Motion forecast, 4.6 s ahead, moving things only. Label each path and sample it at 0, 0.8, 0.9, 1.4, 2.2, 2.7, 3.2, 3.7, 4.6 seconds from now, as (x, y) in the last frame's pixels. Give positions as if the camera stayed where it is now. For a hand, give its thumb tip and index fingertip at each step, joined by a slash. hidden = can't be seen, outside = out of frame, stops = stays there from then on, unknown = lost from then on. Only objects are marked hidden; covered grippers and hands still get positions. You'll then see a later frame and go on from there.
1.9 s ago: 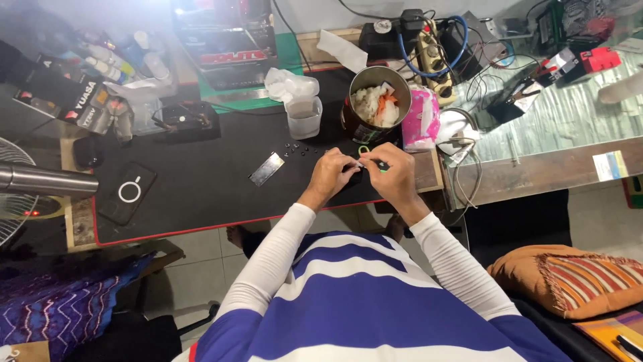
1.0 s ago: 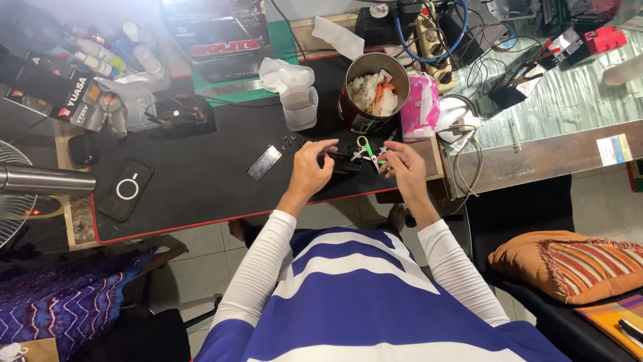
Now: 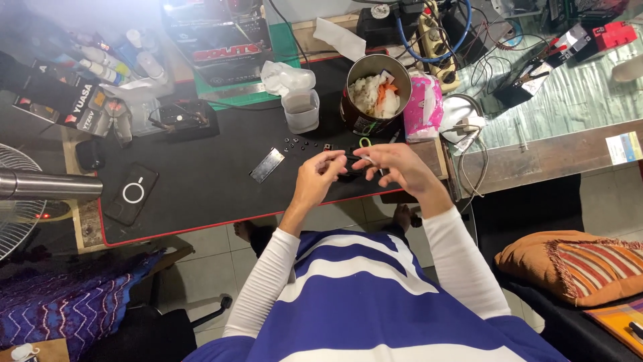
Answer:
small clear plastic syringe: (364, 157) (377, 136) (377, 134) (381, 129) (381, 126) (380, 117) (380, 115) (377, 120) (380, 121)
left hand: (347, 159)/(346, 154) (378, 156)/(382, 140) (377, 154)/(383, 138) (380, 155)/(380, 137) (377, 151)/(376, 134) (379, 147)/(375, 129) (383, 132)/(382, 124) (374, 140)/(378, 137) (369, 153)/(379, 146)
right hand: (369, 155)/(359, 153) (369, 157)/(368, 120) (370, 154)/(369, 119) (372, 147)/(371, 122) (374, 136)/(373, 121) (376, 130)/(374, 122) (384, 122)/(375, 125) (380, 111)/(376, 119) (383, 115)/(374, 128)

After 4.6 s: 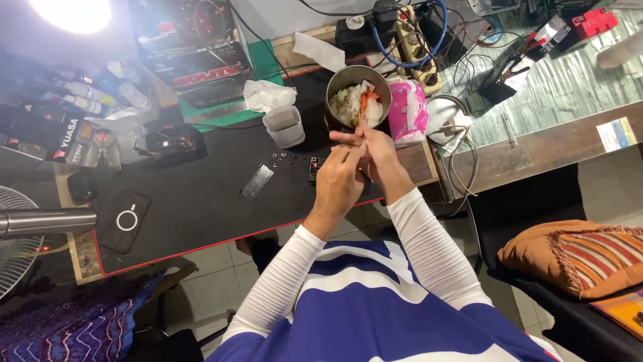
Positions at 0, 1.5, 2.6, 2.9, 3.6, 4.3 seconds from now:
left hand: (354, 165)/(362, 157) (364, 166)/(367, 167) (353, 158)/(359, 154) (358, 152)/(362, 154) stops
right hand: (366, 124)/(358, 138) (364, 122)/(354, 108) (351, 118)/(340, 136) (361, 125)/(365, 124) (362, 129)/(356, 135) (360, 135)/(356, 146)

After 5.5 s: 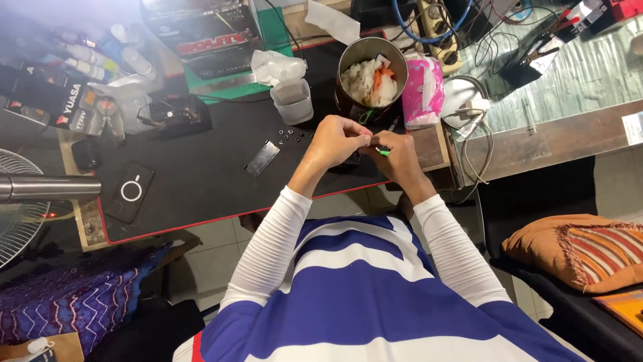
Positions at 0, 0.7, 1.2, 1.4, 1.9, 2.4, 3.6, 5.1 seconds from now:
small clear plastic syringe: (371, 137) (368, 140) (370, 138) (371, 139) (370, 139) (368, 139) (361, 134) (382, 130)
left hand: (366, 138)/(368, 135) (363, 140)/(364, 134) (365, 141)/(366, 136) (365, 141)/(366, 136) (365, 141)/(367, 137) (364, 142)/(365, 137) (357, 136)/(359, 131) (374, 138)/(381, 126)
right hand: (359, 150)/(362, 147) (360, 148)/(361, 149) (360, 146)/(364, 151) (361, 147)/(364, 152) (361, 146)/(361, 151) (362, 146)/(360, 150) (350, 146)/(352, 146) (374, 112)/(368, 123)

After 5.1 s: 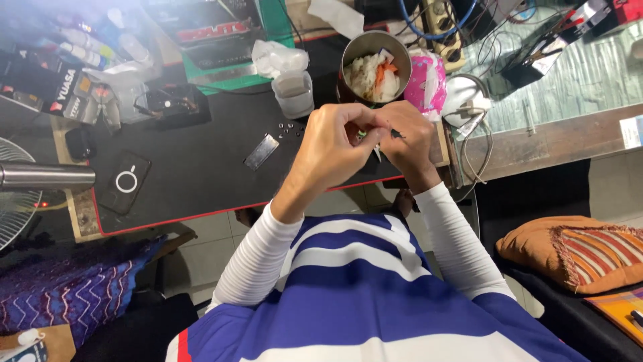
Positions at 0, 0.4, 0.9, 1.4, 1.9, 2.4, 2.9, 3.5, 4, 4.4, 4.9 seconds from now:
small clear plastic syringe: (386, 128) (382, 127) (379, 125) (375, 124) (371, 130) (368, 130) (371, 127) (387, 125) (387, 118) (389, 116) (385, 143)
left hand: (379, 135)/(386, 124) (382, 123)/(383, 120) (381, 123)/(383, 120) (371, 125)/(369, 122) (367, 131)/(367, 126) (365, 134)/(365, 129) (365, 127)/(365, 122) (382, 126)/(384, 119) (384, 132)/(387, 125) (388, 127)/(387, 123) (359, 185)/(362, 182)
right hand: (378, 109)/(371, 120) (374, 108)/(375, 112) (385, 100)/(385, 107) (364, 136)/(369, 141) (363, 138)/(368, 149) (362, 139)/(367, 150) (358, 139)/(359, 142) (378, 113)/(369, 121) (380, 106)/(377, 111) (377, 109)/(380, 110) (361, 167)/(354, 169)

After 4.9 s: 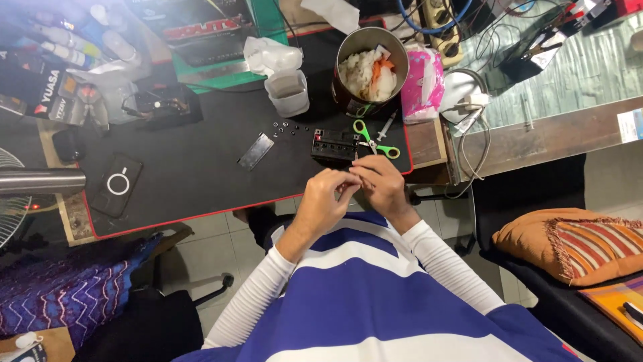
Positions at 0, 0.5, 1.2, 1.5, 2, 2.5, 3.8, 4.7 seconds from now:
small clear plastic syringe: (382, 144) (380, 162) (374, 148) (369, 148) (361, 144) (357, 147) hidden (363, 141)
left hand: (356, 187)/(359, 184) (356, 190)/(359, 180) (357, 195)/(351, 183) (358, 187)/(344, 170) (355, 137)/(355, 141) (353, 142)/(346, 139) (371, 139)/(371, 138) (362, 143)/(364, 142)
right hand: (358, 168)/(351, 170) (368, 154)/(364, 155) (361, 146)/(361, 146) (358, 147)/(360, 148) (354, 147)/(357, 146) (355, 151)/(355, 146) (365, 148)/(367, 151) (358, 151)/(354, 142)

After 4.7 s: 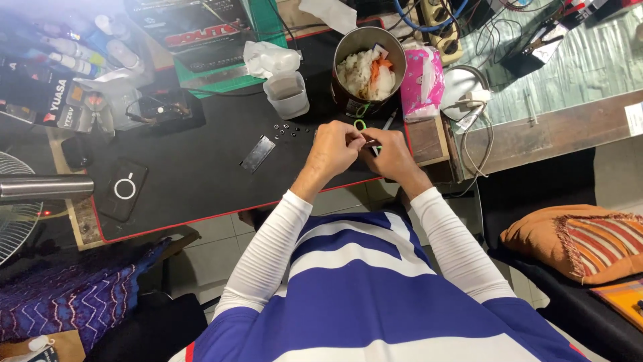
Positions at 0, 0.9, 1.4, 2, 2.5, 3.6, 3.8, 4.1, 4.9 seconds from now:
left hand: (360, 141)/(362, 140) (364, 137)/(368, 137) (370, 122)/(368, 145) (375, 111)/(367, 147) (379, 108)/(368, 150) (401, 122)/(363, 149) (407, 133)/(369, 135) (393, 141)/(366, 137) (392, 135)/(364, 143)
right hand: (357, 149)/(353, 140) (364, 145)/(362, 148) (359, 148)/(367, 146) (354, 151)/(370, 148) (355, 150)/(364, 151) (356, 149)/(364, 141) (352, 147)/(371, 149) (353, 147)/(365, 151) (357, 149)/(361, 147)

